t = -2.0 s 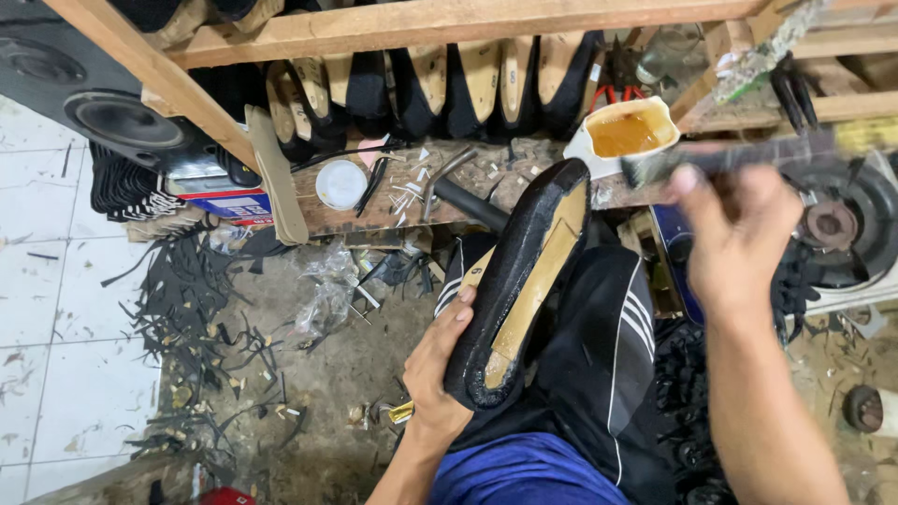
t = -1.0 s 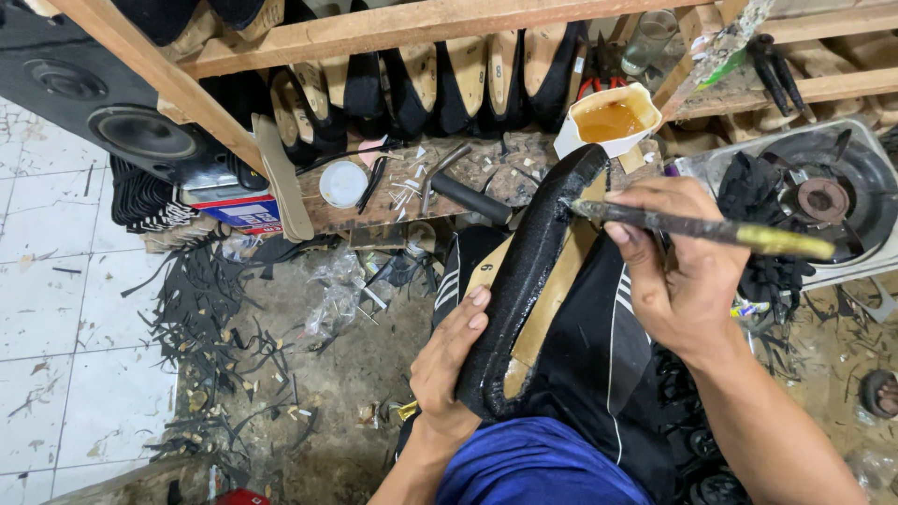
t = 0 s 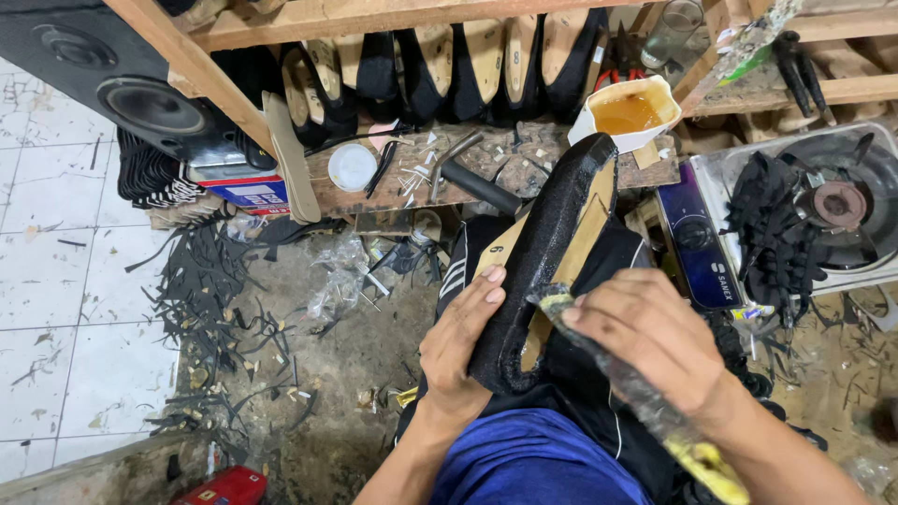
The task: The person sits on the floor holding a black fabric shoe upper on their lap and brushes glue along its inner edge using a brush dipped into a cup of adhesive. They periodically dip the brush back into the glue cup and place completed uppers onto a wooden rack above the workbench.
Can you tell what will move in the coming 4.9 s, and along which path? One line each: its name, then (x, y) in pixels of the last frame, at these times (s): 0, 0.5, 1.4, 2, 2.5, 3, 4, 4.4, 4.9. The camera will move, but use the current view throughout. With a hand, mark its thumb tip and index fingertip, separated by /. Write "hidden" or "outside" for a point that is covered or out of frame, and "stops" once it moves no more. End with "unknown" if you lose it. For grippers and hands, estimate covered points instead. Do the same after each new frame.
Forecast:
black shoe upper on wooden last, marked 6: (546, 264) (547, 261) (543, 259) (549, 267) (565, 278) (507, 300) (492, 296) (429, 204) outside
glue brush with yellow-tipped handle: (638, 393) (647, 384) (620, 419) (634, 425) (633, 420) (627, 273) (651, 152) (635, 110) (623, 123)
left hand: (517, 319)/(496, 287) (529, 325)/(505, 283) (527, 316)/(509, 271) (527, 328)/(513, 266) (532, 331)/(526, 265) (480, 336)/(471, 288) (478, 349)/(447, 299) (433, 275)/(385, 240) outside
right hand: (576, 327)/(577, 297) (591, 348)/(588, 299) (575, 368)/(576, 336) (582, 383)/(566, 346) (595, 379)/(574, 345) (593, 277)/(599, 261) (627, 156)/(635, 140) (653, 103)/(642, 91) (647, 233)/(645, 219)

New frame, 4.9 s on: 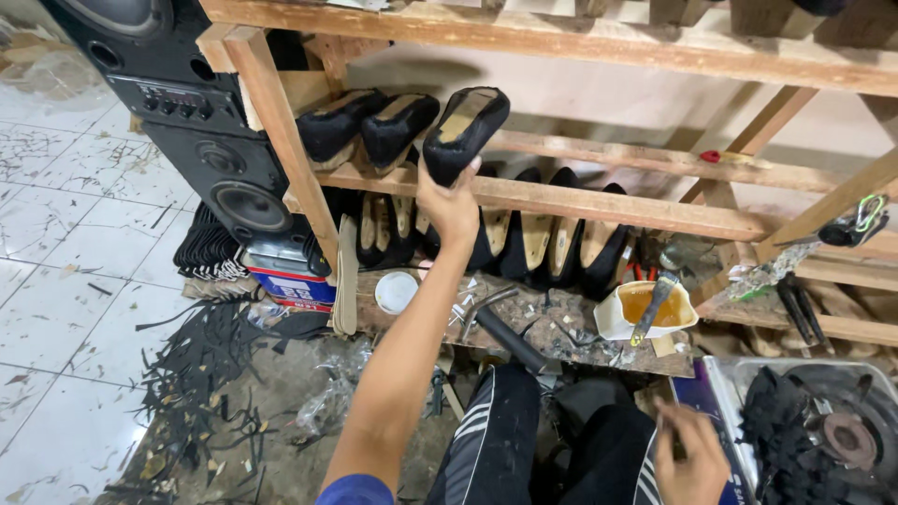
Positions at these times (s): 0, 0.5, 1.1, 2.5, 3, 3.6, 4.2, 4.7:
black shoe upper on wooden last, marked 10: (403, 224) (403, 224) (403, 224) (403, 224) (403, 224) (387, 217) (453, 407) (505, 429)
left hand: (475, 159)/(439, 142) (465, 149)/(429, 134) (468, 181)/(418, 158) (526, 312)/(520, 288) (433, 219)/(394, 230) (382, 197)/(372, 207) (402, 403)/(415, 410) (481, 477)/(467, 381)
right hand: (664, 419)/(663, 405) (641, 463)/(635, 445) (619, 463)/(616, 445) (604, 463)/(615, 440) (610, 470)/(620, 447) (610, 462)/(620, 442) (565, 458)/(602, 420) outside/(602, 402)

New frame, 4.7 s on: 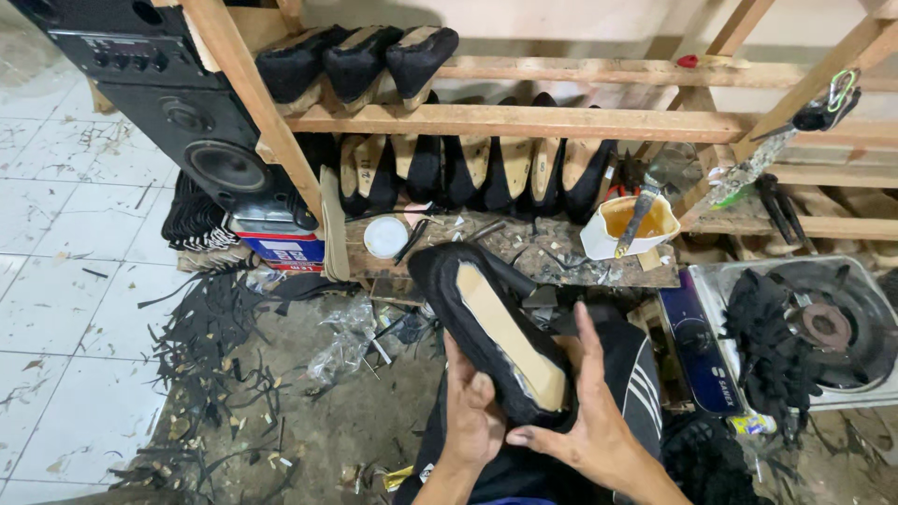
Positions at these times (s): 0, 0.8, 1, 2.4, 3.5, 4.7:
black shoe upper on wooden last, marked 10: (494, 334) (496, 328) (511, 317) (535, 332) (563, 346) (558, 343)
glue brush with yellow-tipped handle: (631, 227) (652, 213) (711, 191) (677, 222) (705, 340) (711, 386)
left hand: (477, 384)/(460, 307) (446, 334)/(477, 291) (471, 335)/(484, 287) (502, 338)/(508, 298) (531, 368)/(524, 306) (530, 368)/(519, 304)
right hand: (516, 434)/(588, 310) (660, 219)/(643, 205) (693, 180)/(695, 175) (660, 235)/(668, 233) (625, 318)/(637, 300) (620, 351)/(634, 334)

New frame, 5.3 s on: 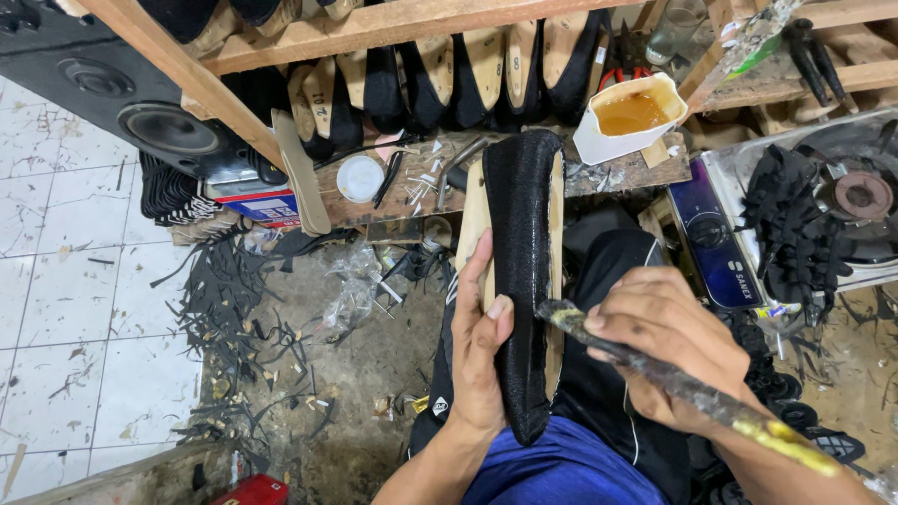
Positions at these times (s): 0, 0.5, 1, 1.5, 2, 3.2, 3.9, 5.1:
black shoe upper on wooden last, marked 10: (518, 285) (523, 283) (524, 284) (514, 283) (501, 290) (523, 273) (535, 276) (544, 287)
glue brush with yellow-tipped handle: (683, 384) (692, 379) (664, 413) (719, 371) (651, 95) (683, 276) (694, 359) (629, 457)
left hand: (500, 301)/(490, 234) (503, 300)/(495, 234) (499, 301)/(494, 232) (488, 289)/(489, 232) (455, 288)/(473, 236) (502, 287)/(496, 215) (502, 284)/(506, 219) (497, 266)/(521, 219)
right hand: (590, 333)/(602, 319) (602, 326)/(611, 307) (595, 358)/(595, 328) (636, 338)/(615, 326) (632, 117)/(651, 112) (595, 294)/(594, 272) (612, 313)/(607, 306) (583, 415)/(575, 391)

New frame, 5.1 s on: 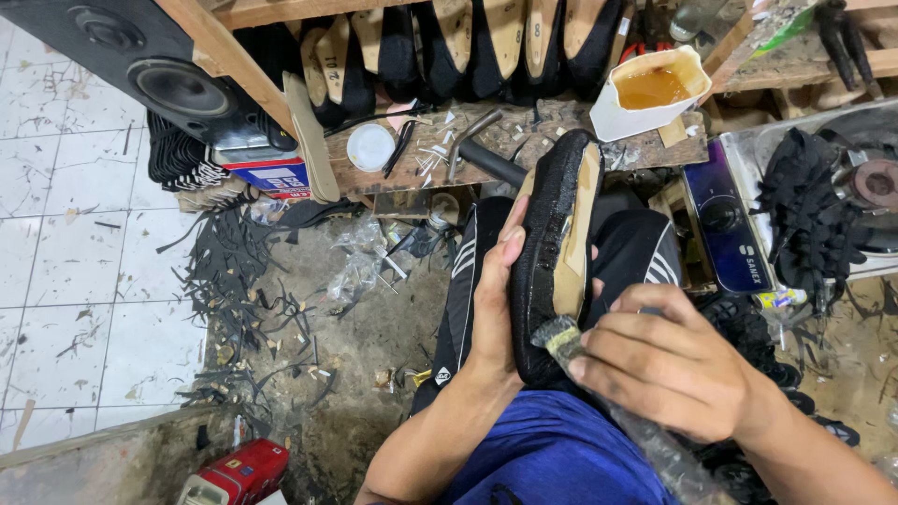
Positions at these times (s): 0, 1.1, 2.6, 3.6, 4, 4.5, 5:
black shoe upper on wooden last, marked 10: (556, 257) (555, 257) (582, 252) (518, 245) (550, 225) (562, 235) (569, 248)
glue brush with yellow-tipped handle: (634, 421) (614, 431) (700, 186) (693, 66) (746, 120) (719, 249) (742, 254)
left hand: (510, 232)/(536, 190) (514, 233)/(539, 191) (610, 332)/(533, 212) (545, 283)/(477, 222) (586, 275)/(527, 214) (595, 286)/(531, 238) (596, 299)/(543, 248)
right hand: (590, 380)/(584, 356) (581, 391)/(579, 375) (688, 156)/(658, 163) (677, 84)/(695, 75) (685, 154)/(686, 141) (624, 263)/(633, 241) (637, 274)/(638, 252)

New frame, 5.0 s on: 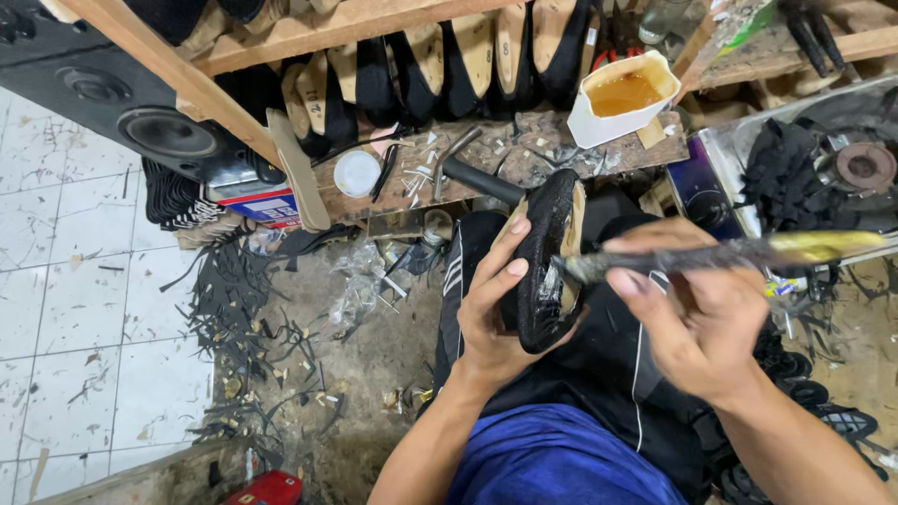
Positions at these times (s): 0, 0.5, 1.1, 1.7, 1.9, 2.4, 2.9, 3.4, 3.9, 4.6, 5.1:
black shoe upper on wooden last, marked 10: (550, 261) (550, 264) (556, 265) (556, 270) (559, 270) (562, 273) (562, 277) (564, 284) (562, 291) (559, 300) (555, 304)
glue brush with yellow-tipped handle: (716, 255) (707, 359) (714, 385) (709, 385) (706, 405) (695, 405) (692, 399) (690, 395) (676, 397) (674, 388) (664, 386)
left hand: (584, 308)/(522, 264) (586, 321)/(524, 264) (590, 327)/(530, 262) (588, 331)/(530, 261) (589, 333)/(530, 258) (590, 336)/(531, 258) (590, 337)/(531, 256) (591, 339)/(534, 252) (594, 348)/(539, 257) (600, 356)/(549, 255) (588, 364)/(551, 252)
right hand: (617, 282)/(615, 261) (613, 324)/(610, 302) (606, 334)/(609, 310) (615, 352)/(606, 318) (612, 363)/(602, 324) (589, 353)/(587, 322) (599, 348)/(599, 318) (594, 350)/(599, 323) (595, 354)/(594, 325) (603, 351)/(595, 315) (605, 348)/(591, 309)

